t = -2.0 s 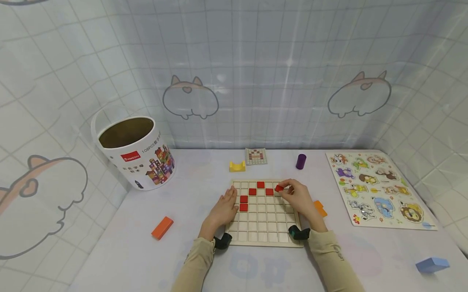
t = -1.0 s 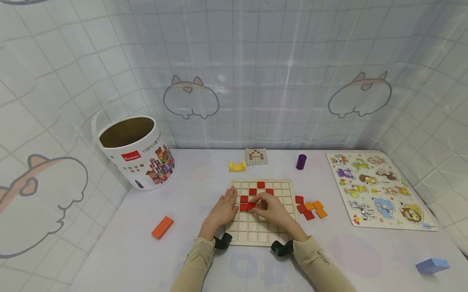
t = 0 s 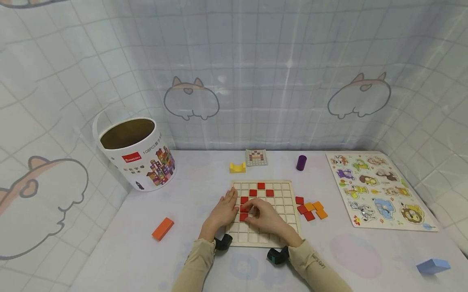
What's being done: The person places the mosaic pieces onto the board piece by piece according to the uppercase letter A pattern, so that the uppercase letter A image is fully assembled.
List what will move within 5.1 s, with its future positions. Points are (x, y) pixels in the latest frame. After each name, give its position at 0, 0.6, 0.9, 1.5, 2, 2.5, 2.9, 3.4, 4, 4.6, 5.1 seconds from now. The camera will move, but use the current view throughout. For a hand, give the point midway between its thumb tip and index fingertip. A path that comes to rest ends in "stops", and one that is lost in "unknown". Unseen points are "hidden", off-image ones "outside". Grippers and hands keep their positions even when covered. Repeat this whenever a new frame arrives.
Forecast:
orange square mosaic tile: (322, 213) (322, 213) (322, 213) (322, 213) (322, 213) (320, 214) (319, 206) (318, 203) (317, 199) (308, 195) (290, 190)
orange square mosaic tile: (318, 205) (318, 205) (318, 205) (318, 205) (316, 205) (315, 206) (313, 199) (310, 195) stops
right hand: (238, 216) (267, 198) (291, 192) (315, 205) (314, 201) (316, 208) (311, 204) (315, 202) (315, 200) (304, 195) (287, 190)

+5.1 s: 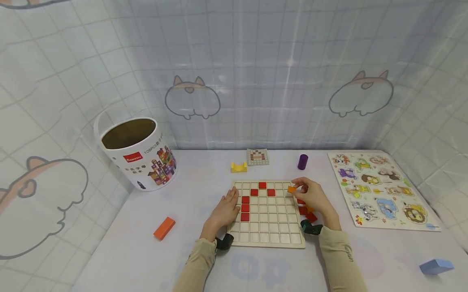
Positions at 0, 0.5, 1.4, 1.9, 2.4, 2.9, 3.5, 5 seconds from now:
orange square mosaic tile: (291, 190) (286, 191) (262, 199) (256, 205) stops
right hand: (288, 189) (282, 191) (257, 200) (249, 206) (248, 208) (250, 203) (274, 186) (307, 192)

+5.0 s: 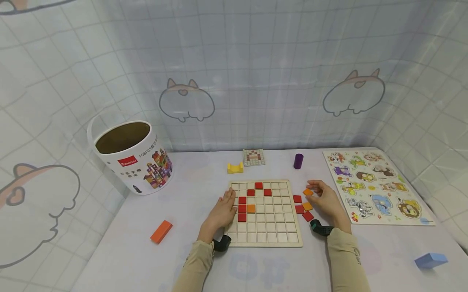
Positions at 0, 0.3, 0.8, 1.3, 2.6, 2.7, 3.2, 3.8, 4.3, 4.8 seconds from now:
orange square mosaic tile: (308, 192) (308, 191) (308, 190) (309, 189) (287, 188) (286, 188) (267, 197) (261, 205) (260, 208) (260, 209)
right hand: (303, 190) (305, 190) (306, 190) (305, 189) (284, 188) (282, 189) (262, 199) (255, 206) (254, 209) (254, 211)

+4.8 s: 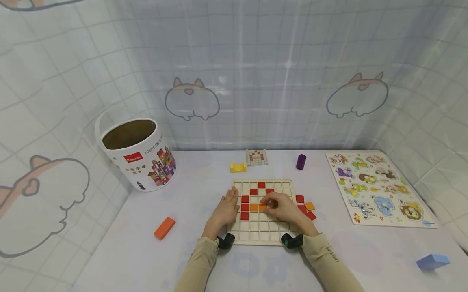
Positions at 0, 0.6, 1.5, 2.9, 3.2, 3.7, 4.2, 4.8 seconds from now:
orange square mosaic tile: (310, 206) (310, 206) (310, 206) (310, 196) (300, 191) (292, 189) (282, 193) (273, 206)
right hand: (257, 209) (270, 199) (305, 200) (305, 197) (297, 192) (289, 191) (278, 196) (268, 207)

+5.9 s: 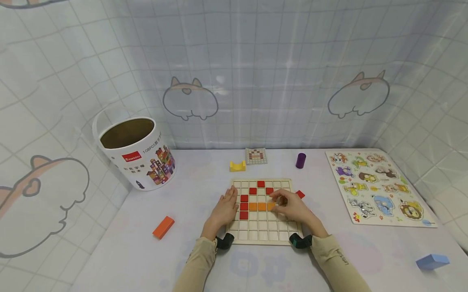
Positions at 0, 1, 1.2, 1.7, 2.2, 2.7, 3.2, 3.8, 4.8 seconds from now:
red square mosaic tile: (300, 194) (300, 194) (300, 194) (300, 194) (300, 194) (299, 191) (293, 190) (286, 190) (279, 198)
right hand: (265, 205) (293, 189) (297, 190) (296, 194) (296, 193) (296, 190) (289, 190) (282, 192) (275, 199)

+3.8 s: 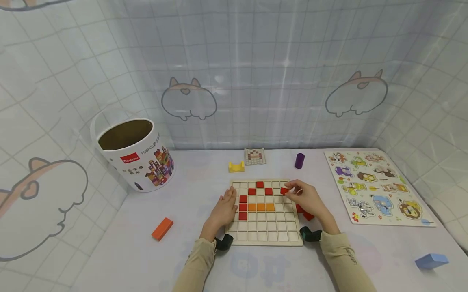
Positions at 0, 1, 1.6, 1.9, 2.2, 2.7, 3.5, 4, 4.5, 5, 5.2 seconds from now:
red square mosaic tile: (284, 191) (278, 198) stops
red square mosaic tile: (309, 216) (309, 216) (309, 216) (309, 216) (309, 216) (309, 216) (308, 215) (307, 199) (306, 196) (299, 193) (297, 192)
red square mosaic tile: (300, 208) (300, 208) (300, 208) (300, 208) (300, 208) (300, 208) (300, 208) (299, 196) stops
right hand: (280, 192) (273, 199) (277, 195) (285, 192) (289, 191) (299, 198) (303, 213) (303, 201) (303, 197) (296, 195) (293, 195)

